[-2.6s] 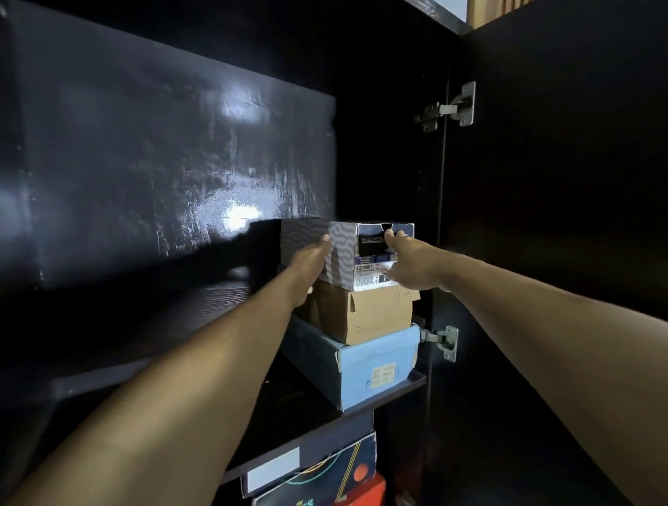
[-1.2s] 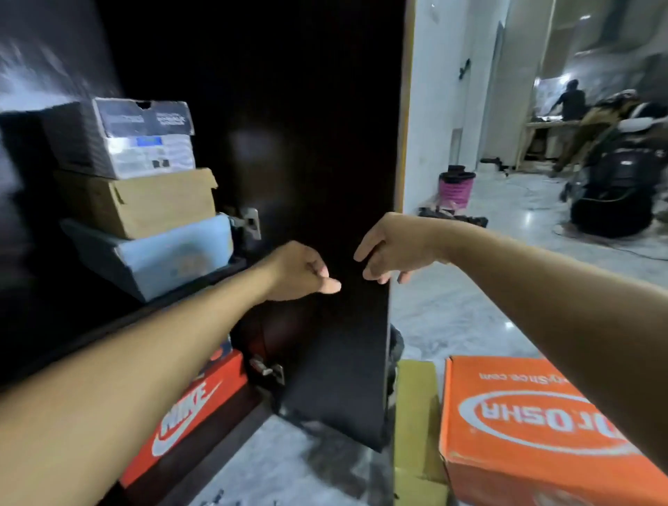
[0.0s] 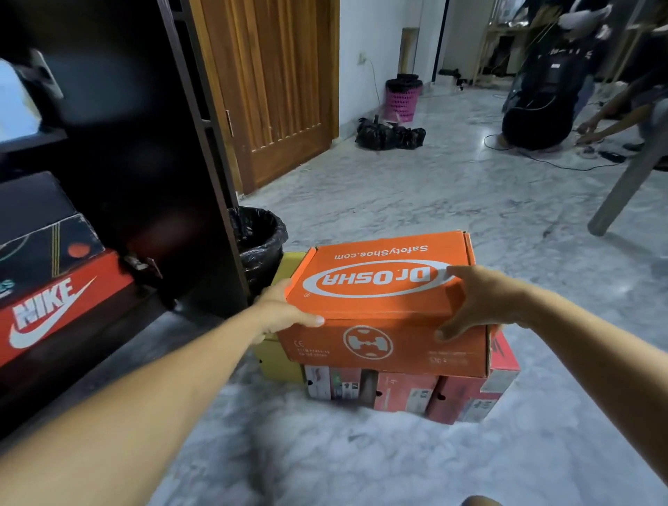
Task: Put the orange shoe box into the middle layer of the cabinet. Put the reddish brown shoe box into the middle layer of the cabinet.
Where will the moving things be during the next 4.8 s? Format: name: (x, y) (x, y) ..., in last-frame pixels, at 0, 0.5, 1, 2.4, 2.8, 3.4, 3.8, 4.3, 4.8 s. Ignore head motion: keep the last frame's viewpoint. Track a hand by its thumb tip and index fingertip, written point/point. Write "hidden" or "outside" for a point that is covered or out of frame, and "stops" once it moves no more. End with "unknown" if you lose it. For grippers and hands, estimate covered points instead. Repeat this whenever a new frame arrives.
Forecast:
orange Dr. Osha shoe box: (384, 303) (340, 319) (178, 342) outside outside outside outside stops
left hand: (322, 324)/(304, 286) (242, 328)/(234, 298) (50, 370)/(66, 336) outside unknown

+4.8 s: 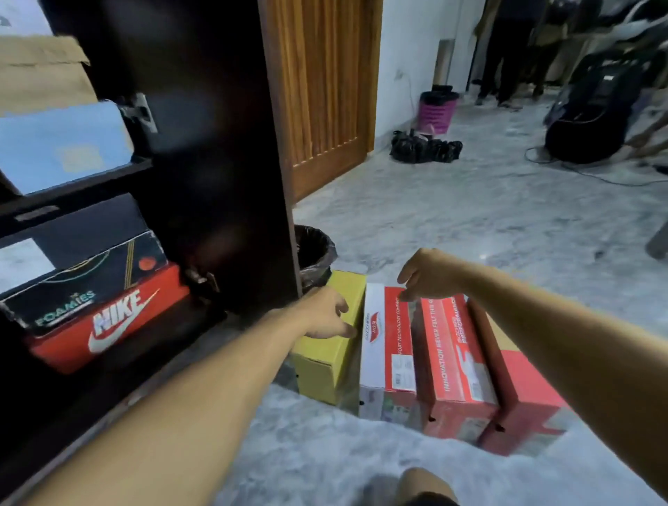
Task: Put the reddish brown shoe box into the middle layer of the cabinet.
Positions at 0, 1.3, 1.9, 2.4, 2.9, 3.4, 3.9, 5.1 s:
brown and red shoe box: (519, 381) (565, 367) (583, 359) (630, 271) (591, 232) (498, 258) hidden outside
left hand: (360, 332)/(347, 311) (514, 356)/(507, 326) (528, 351)/(515, 319) (558, 275)/(518, 227) (492, 235)/(471, 204) (370, 256)/(345, 194) (72, 321)/(118, 213) outside
right hand: (399, 299)/(397, 285) (641, 404)/(647, 391) (581, 394)/(620, 397) (642, 311)/outside (631, 263)/(647, 221) (583, 251)/(553, 194) (383, 286)/(319, 181) outside

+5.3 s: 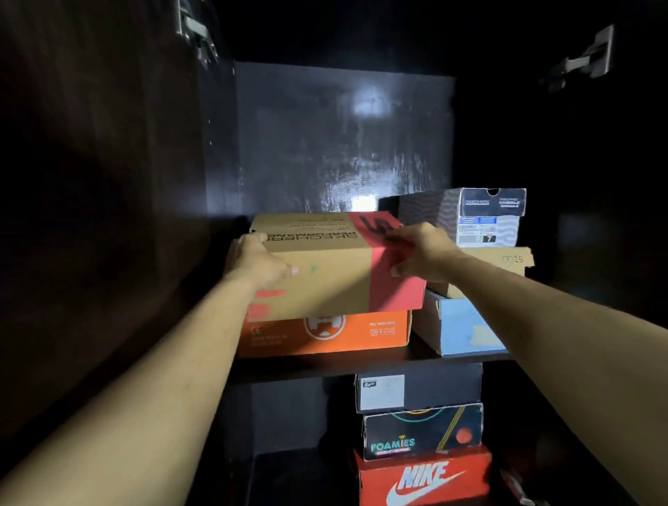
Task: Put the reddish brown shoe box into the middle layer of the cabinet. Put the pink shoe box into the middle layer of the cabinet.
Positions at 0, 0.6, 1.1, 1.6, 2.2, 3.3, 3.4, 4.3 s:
brown and red shoe box: (332, 266) (302, 261) (299, 255) (305, 248) stops
left hand: (299, 269)/(265, 237) (266, 300)/(267, 234) (278, 298)/(272, 267) (443, 408)/(414, 393) outside unknown
right hand: (393, 274)/(385, 233) (369, 268)/(343, 232) (372, 280)/(351, 256) (522, 406)/(505, 365) outside unknown

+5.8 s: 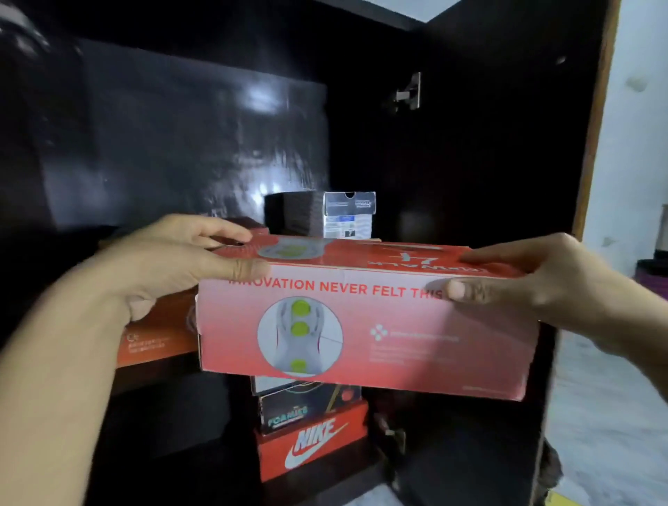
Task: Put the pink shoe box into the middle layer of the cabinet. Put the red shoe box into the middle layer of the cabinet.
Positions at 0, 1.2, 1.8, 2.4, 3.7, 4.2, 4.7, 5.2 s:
pink GoWalk shoe box: (365, 316) (196, 201) (203, 199) (186, 202) stops
left hand: (251, 269)/(254, 233) (165, 194)/(140, 173) (159, 195)/(139, 178) (310, 264)/(300, 254) outside outside outside outside
right hand: (460, 305)/(452, 265) (244, 193)/(248, 175) (248, 200)/(248, 165) (373, 258)/(383, 250) outside outside outside outside

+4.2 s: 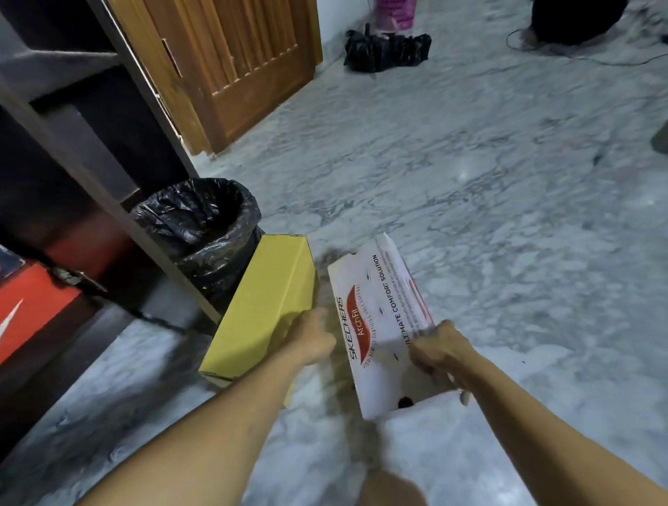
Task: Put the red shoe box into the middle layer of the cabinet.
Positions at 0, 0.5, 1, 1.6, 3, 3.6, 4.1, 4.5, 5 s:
red and white Skechers shoe box: (386, 326) (437, 332) (440, 330) (433, 282) hidden hidden hidden hidden hidden
left hand: (323, 338)/(327, 320) (380, 309)/(366, 286) (383, 316)/(381, 292) (371, 286)/(337, 265) unknown
right hand: (419, 353)/(428, 344) (486, 322)/(484, 332) (493, 328)/(521, 338) (507, 285)/(537, 268) unknown

